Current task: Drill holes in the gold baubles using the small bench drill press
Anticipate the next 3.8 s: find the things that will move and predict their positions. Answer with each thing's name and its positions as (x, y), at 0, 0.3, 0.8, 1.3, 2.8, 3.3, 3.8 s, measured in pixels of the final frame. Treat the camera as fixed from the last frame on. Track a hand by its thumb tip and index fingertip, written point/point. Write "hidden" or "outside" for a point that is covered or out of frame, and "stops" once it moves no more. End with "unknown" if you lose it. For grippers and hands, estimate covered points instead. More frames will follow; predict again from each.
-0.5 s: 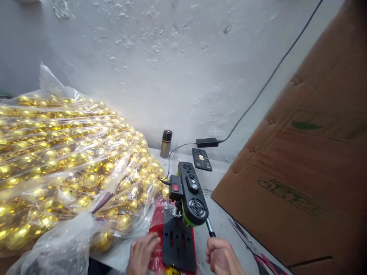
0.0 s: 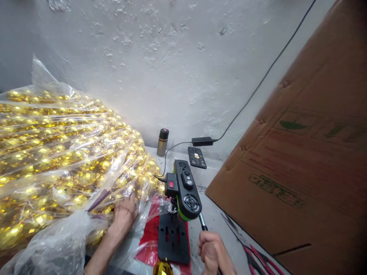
gold faceted bauble: hidden (141, 217) (158, 222) (169, 224) (174, 231) stops
drill press feed lever with black grip: hidden (205, 230) (205, 230) (211, 223) hidden hidden (203, 231)
left hand: (134, 205)/(135, 198) (143, 210)/(142, 204) (158, 217)/(156, 211) (173, 229)/(165, 213) (173, 242)/(172, 223) stops

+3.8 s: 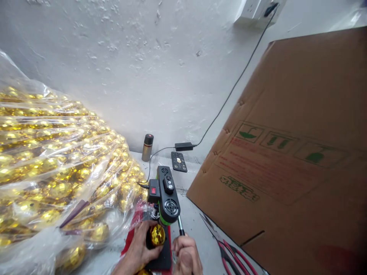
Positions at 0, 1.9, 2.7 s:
right hand: (187, 250)/(174, 264) (184, 239)/(176, 256) (184, 241)/(175, 252)

